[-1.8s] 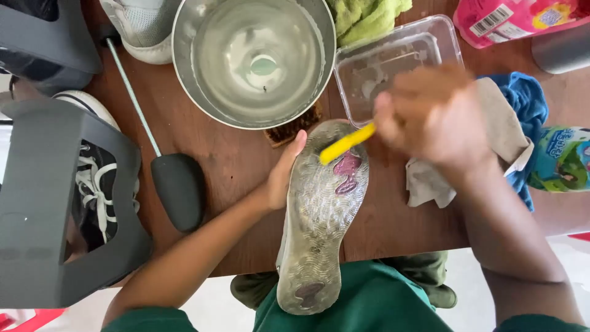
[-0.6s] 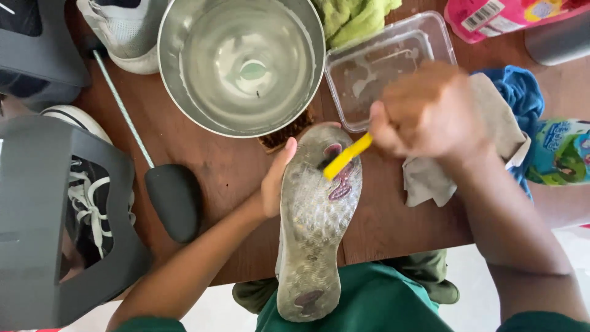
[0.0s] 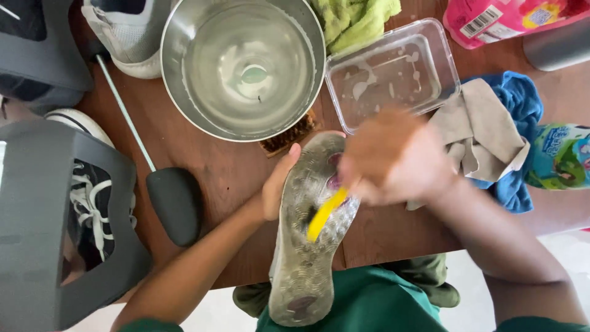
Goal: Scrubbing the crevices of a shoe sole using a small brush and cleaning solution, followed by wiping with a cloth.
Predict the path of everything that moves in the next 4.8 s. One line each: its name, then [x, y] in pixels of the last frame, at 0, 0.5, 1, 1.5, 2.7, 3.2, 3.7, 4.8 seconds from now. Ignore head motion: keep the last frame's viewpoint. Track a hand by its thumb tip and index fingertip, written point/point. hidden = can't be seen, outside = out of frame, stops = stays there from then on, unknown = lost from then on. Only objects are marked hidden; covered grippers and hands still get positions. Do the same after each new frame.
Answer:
grey sneaker with purple sole patches: [310, 229] [313, 229] [314, 230] [308, 227] [308, 221] [307, 225] [306, 230] [300, 237]
small yellow brush: [342, 195] [362, 142] [351, 146] [326, 187] [309, 79] [362, 91] [323, 136] [298, 196]
left hand: [298, 143]/[345, 139] [299, 145]/[343, 141] [297, 141]/[340, 136] [298, 139]/[341, 144] [274, 129]/[340, 130] [284, 147]/[330, 147] [300, 146]/[325, 156] [297, 145]/[322, 162]
right hand: [342, 165]/[360, 172] [376, 105]/[403, 128] [364, 112]/[388, 136] [330, 153]/[359, 170] [315, 77]/[320, 68] [339, 68]/[385, 84] [318, 100]/[351, 119] [296, 179]/[332, 183]

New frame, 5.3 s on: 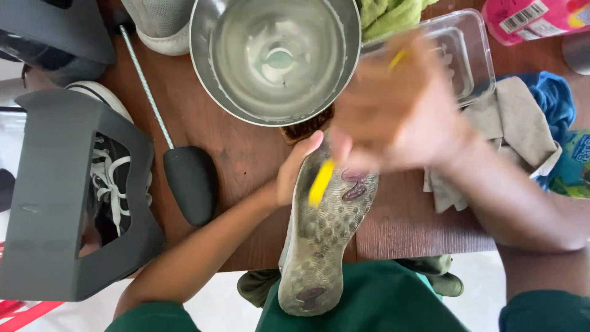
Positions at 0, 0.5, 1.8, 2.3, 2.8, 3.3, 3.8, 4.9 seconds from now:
grey sneaker with purple sole patches: [323, 226] [322, 226] [321, 226] [314, 235] [319, 228] [314, 221] [325, 226] [325, 227]
small yellow brush: [339, 150] [340, 155] [345, 143] [317, 205] [338, 151] [353, 203] [380, 162] [342, 214]
left hand: [321, 132]/[338, 160] [322, 136]/[334, 174] [323, 135]/[348, 144] [320, 135]/[330, 178] [325, 133]/[350, 140] [323, 149]/[363, 137] [330, 151]/[369, 139] [325, 133]/[369, 135]
right hand: [340, 113]/[367, 135] [346, 122]/[373, 143] [331, 105]/[368, 116] [309, 172]/[336, 177] [333, 120]/[371, 136] [365, 162]/[396, 177] [381, 133]/[411, 157] [358, 170]/[380, 190]

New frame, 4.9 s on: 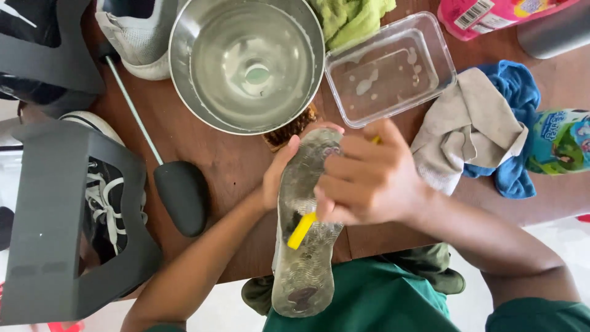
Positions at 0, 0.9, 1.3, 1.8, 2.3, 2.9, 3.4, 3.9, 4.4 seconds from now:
small yellow brush: [319, 208] [359, 145] [354, 162] [320, 251] [337, 184] [323, 226] [326, 210] [341, 174] [336, 221]
left hand: [297, 135]/[340, 133] [306, 145]/[339, 132] [305, 147]/[336, 137] [305, 140]/[334, 123] [303, 149]/[334, 137] stops
right hand: [328, 166]/[353, 182] [363, 123]/[386, 148] [351, 135]/[383, 157] [322, 215]/[351, 218] [331, 172]/[361, 179] [317, 198]/[350, 209] [324, 180]/[356, 191] [343, 152]/[375, 172] [342, 177]/[368, 195]

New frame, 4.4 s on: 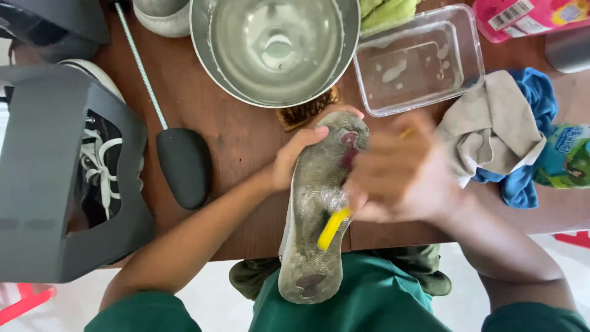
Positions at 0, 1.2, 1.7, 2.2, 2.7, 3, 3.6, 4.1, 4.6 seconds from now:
small yellow brush: [349, 208] [380, 141] [338, 54] [329, 48] [339, 43] [349, 35] [353, 46] [357, 156] [381, 143]
left hand: [324, 132]/[358, 120] [326, 120]/[357, 119] [285, 93]/[357, 114] [293, 94]/[359, 112] [293, 93]/[359, 113] [299, 96]/[359, 112] [319, 106]/[358, 112] [320, 135]/[344, 134] [326, 133]/[362, 117]
right hand: [361, 164]/[385, 185] [400, 115]/[413, 152] [338, 57]/[357, 40] [334, 50]/[339, 40] [341, 45]/[348, 38] [342, 35]/[367, 21] [346, 28]/[392, 40] [359, 125]/[395, 143] [389, 116]/[411, 144]

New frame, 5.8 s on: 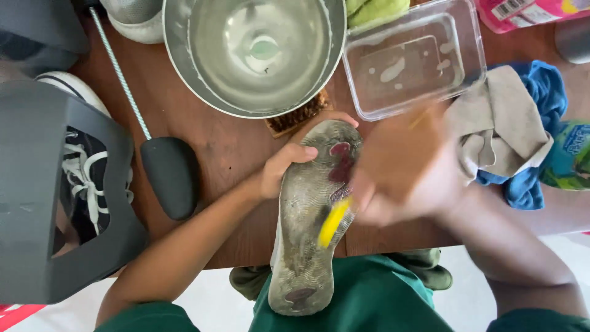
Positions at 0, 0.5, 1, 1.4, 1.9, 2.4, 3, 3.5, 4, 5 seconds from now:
grey sneaker with purple sole patches: [311, 218] [311, 220] [312, 220] [307, 222] [308, 221] [300, 225] [315, 220] stops
small yellow brush: [350, 199] [352, 194] [371, 155] [340, 211] [363, 164] [354, 174] [370, 136] [334, 205] [365, 143] [362, 138]
left hand: [315, 155]/[354, 128] [318, 153]/[354, 130] [316, 143]/[352, 129] [315, 142]/[351, 130] [313, 142]/[348, 130] [306, 141]/[345, 131] [311, 134]/[349, 125] stops
right hand: [367, 156]/[392, 173] [360, 163]/[387, 180] [377, 135]/[411, 156] [346, 167]/[380, 180] [362, 151]/[395, 159] [365, 140]/[394, 162] [384, 109]/[407, 141] [353, 164]/[373, 184] [372, 121]/[398, 149] [368, 118]/[394, 145]

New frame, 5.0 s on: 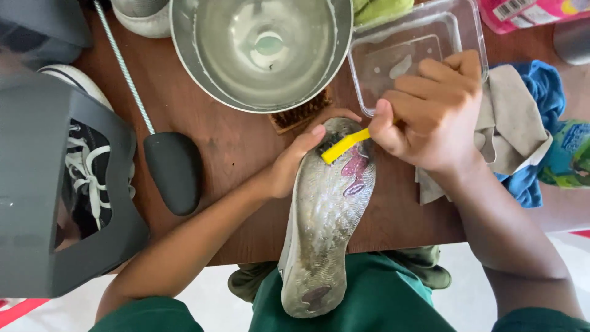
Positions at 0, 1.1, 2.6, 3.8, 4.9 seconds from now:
grey sneaker with purple sole patches: [323, 218] [317, 218] [301, 214] [305, 216] [319, 213]
small yellow brush: [371, 133] [359, 198] [312, 44] [395, 160] [367, 202]
left hand: [323, 128]/[357, 125] [321, 157]/[360, 128] [279, 95]/[352, 124] [314, 147]/[356, 128] [323, 143]/[360, 122]
right hand: [379, 112]/[401, 140] [377, 159]/[403, 175] [322, 31]/[318, 34] [393, 134]/[422, 142] [367, 173]/[401, 175]

